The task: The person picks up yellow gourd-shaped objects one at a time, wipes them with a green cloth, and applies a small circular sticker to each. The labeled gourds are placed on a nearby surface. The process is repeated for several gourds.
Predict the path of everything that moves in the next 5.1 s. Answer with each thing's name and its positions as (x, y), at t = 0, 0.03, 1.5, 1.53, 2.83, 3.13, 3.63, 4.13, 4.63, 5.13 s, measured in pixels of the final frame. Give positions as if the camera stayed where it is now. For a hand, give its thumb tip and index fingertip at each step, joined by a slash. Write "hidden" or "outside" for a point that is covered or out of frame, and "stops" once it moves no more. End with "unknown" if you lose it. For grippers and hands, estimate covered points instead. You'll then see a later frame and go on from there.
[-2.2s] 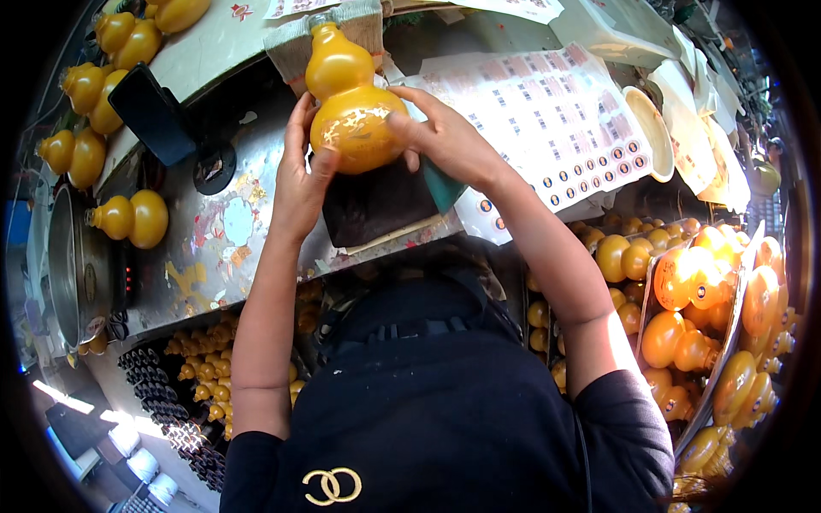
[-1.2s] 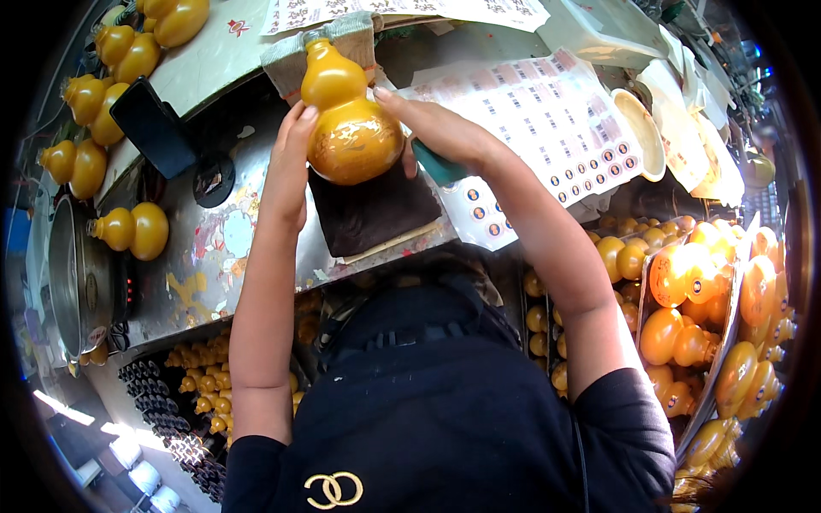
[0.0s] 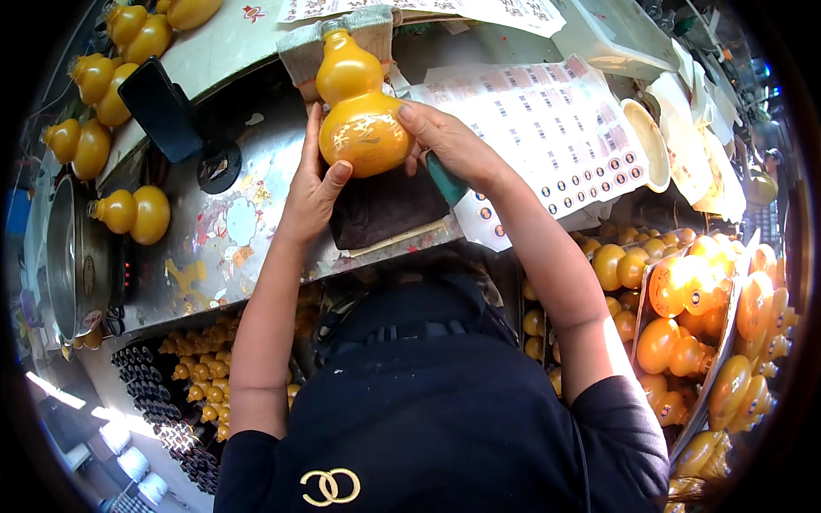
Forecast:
green wiping squeegee: (446, 180) (446, 180) (381, 103) (382, 98) (427, 108) (433, 116) (361, 179) (355, 210) (376, 84) (376, 77)
left hand: (354, 160)/(317, 108) (353, 161)/(319, 108) (357, 149)/(324, 104) (358, 149)/(325, 103) (309, 118)/(325, 97) (313, 120)/(328, 96) (323, 113)/(344, 100) (319, 118)/(337, 100) (316, 118)/(338, 103) (328, 119)/(341, 105)
right hand: (400, 109)/(380, 116) (401, 107)/(382, 118) (380, 98)/(382, 72) (379, 91)/(382, 66) (422, 97)/(440, 88) (433, 108)/(453, 98) (386, 204)/(363, 197) (385, 215)/(361, 205) (375, 84)/(376, 56) (375, 78)/(377, 51)

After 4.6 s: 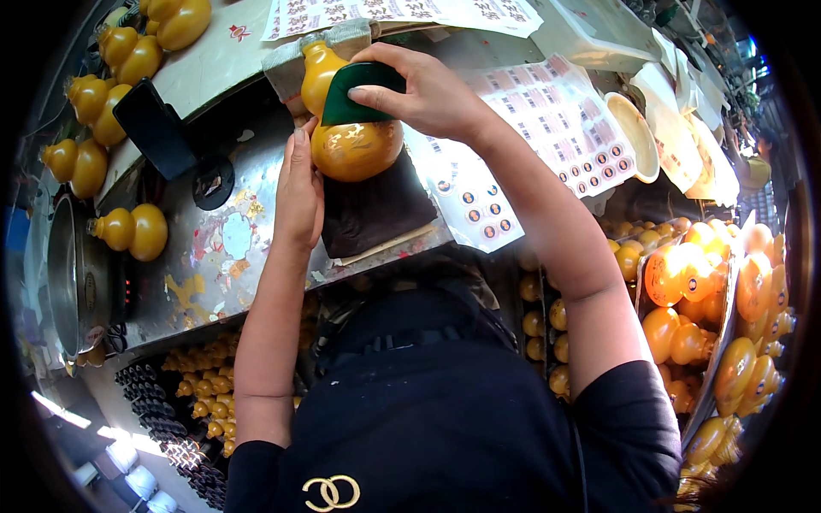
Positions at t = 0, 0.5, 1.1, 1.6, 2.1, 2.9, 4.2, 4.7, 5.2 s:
green wiping squeegee: (357, 96) (357, 90) (385, 98) (362, 168) (431, 154) (558, 240) (404, 73) (420, 102) (421, 115)
left hand: (303, 133)/(323, 117) (313, 133)/(326, 118) (303, 137)/(319, 117) (301, 136)/(318, 115) (352, 161)/(313, 114) (351, 175)/(307, 103) (341, 107)/(318, 77) (314, 93)/(319, 78) (329, 97)/(321, 80)
right hand: (355, 96)/(356, 69) (356, 91)/(356, 65) (389, 94)/(398, 81) (395, 186)/(384, 185) (446, 149)/(440, 139) (569, 205)/(564, 217) (335, 85)/(320, 62) (348, 86)/(354, 79) (347, 67)/(370, 81)

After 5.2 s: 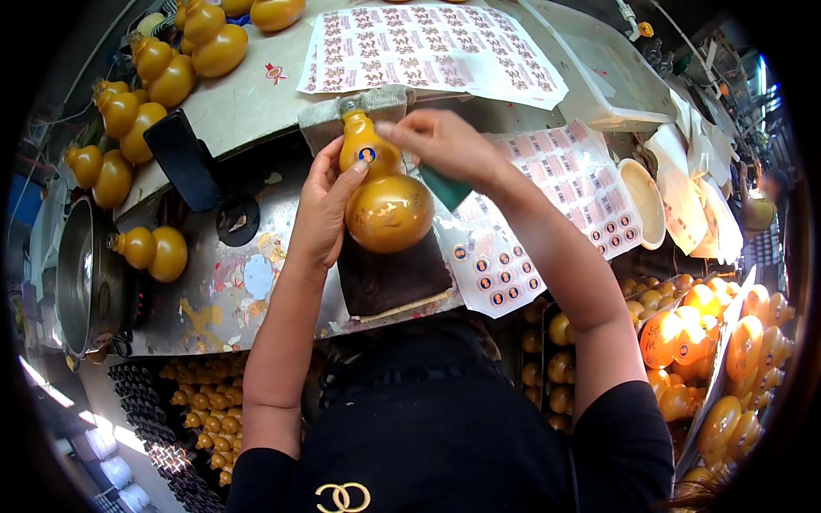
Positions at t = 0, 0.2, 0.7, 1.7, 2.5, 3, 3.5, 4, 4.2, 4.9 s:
green wiping squeegee: (446, 187) (443, 196) (441, 191) (438, 192) (442, 197) (440, 199) (440, 194) (435, 185) (437, 200) (430, 155)
left hand: (362, 162)/(353, 138) (362, 162)/(353, 138) (359, 157)/(351, 139) (357, 157)/(351, 139) (354, 158)/(351, 142) (357, 157)/(354, 139) (349, 157)/(355, 140) (350, 140)/(360, 136) (351, 145)/(360, 138) (368, 161)/(361, 139)
right hand: (381, 134)/(401, 146) (378, 152)/(389, 157) (376, 150)/(389, 155) (374, 152)/(387, 153) (377, 158)/(386, 153) (371, 159)/(385, 152) (380, 153)/(386, 157) (370, 138)/(390, 158) (370, 150)/(389, 158) (430, 113)/(412, 135)

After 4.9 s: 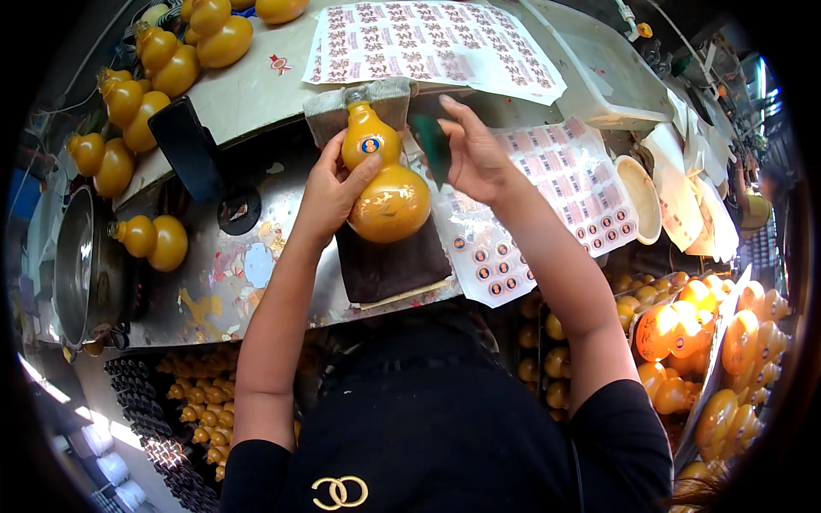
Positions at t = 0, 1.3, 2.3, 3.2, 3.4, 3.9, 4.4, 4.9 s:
green wiping squeegee: (431, 147) (381, 122) (377, 171) (389, 116) (388, 112) (380, 113) (378, 112) (375, 162)
left hand: (371, 152)/(363, 132) (346, 129)/(370, 126) (343, 132)/(366, 129) (362, 130)/(368, 132) (368, 125)/(368, 131) (343, 127)/(365, 126) (353, 128)/(368, 131) (343, 130)/(363, 127)
right hand: (432, 107)/(414, 128) (381, 125)/(385, 101) (405, 178)/(388, 173) (392, 118)/(391, 91) (391, 116)/(390, 92) (383, 115)/(378, 90) (377, 114)/(378, 89) (402, 173)/(379, 167)

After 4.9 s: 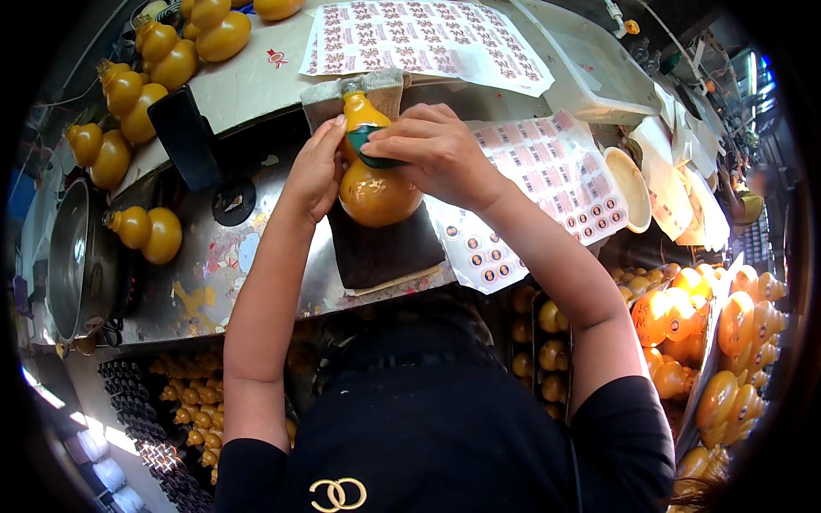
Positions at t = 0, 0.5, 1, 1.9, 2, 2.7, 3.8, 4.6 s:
yellow gourd bottle with gold lettering: (375, 171) (373, 167) (375, 185) outside outside outside stops
green wiping squeegee: (369, 146) (382, 109) (407, 104) (501, 270) (500, 270) (505, 256) (494, 296) (466, 292)
small round blue and orange sticker: (362, 134) (360, 136) (366, 166) outside outside outside hidden hidden
left hand: (338, 119)/(357, 118) (329, 118)/(359, 119) (347, 120)/(357, 122) outside outside outside outside unknown
right hand: (395, 158)/(374, 150) (386, 116)/(381, 96) (426, 87)/(414, 86) (499, 219)/(490, 232) (499, 219)/(490, 232) (503, 216)/(497, 227) (496, 248)/(490, 258) (459, 242)/(460, 258)

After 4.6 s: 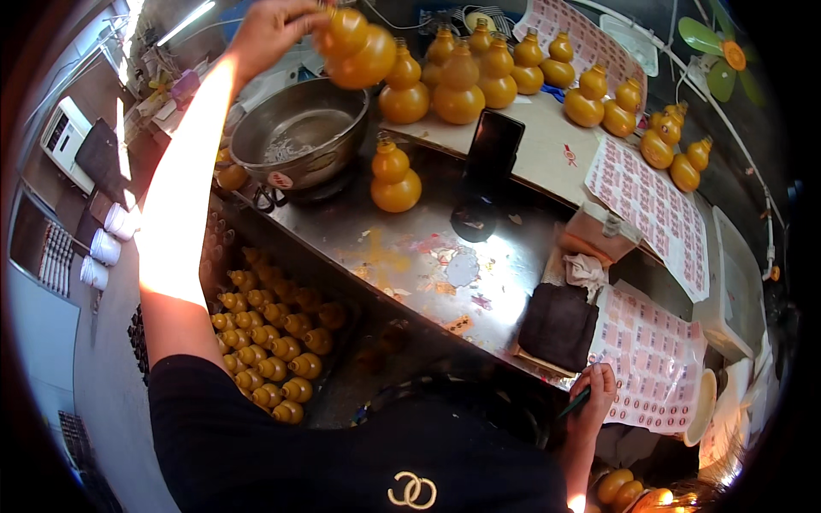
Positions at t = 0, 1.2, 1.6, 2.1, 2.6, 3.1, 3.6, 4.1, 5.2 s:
plain yellow gourd bottle: (355, 49) (281, 117) (250, 102) (569, 272) (569, 271) (573, 269) (564, 269) (557, 267) (574, 276)
green wiping squeegee: (576, 401) (569, 400) (560, 394) (564, 370) (572, 382) (594, 436) (675, 385) (680, 377) (617, 329)
left hand: (323, 23)/(330, 14) (274, 108)/(274, 103) (223, 53)/(230, 46) (591, 205)/(590, 198) (554, 305)/(585, 265) (560, 306)/(586, 258) (552, 307)/(574, 258) (549, 309)/(568, 260) (559, 318)/(566, 262)
right hand: (598, 365)/(589, 376) (587, 366)/(580, 373) (579, 353)/(569, 362) (556, 320)/(595, 273) (587, 334)/(605, 311) (624, 414)/(616, 421) (690, 359)/(700, 359) (691, 352)/(702, 332) (588, 299)/(595, 278)

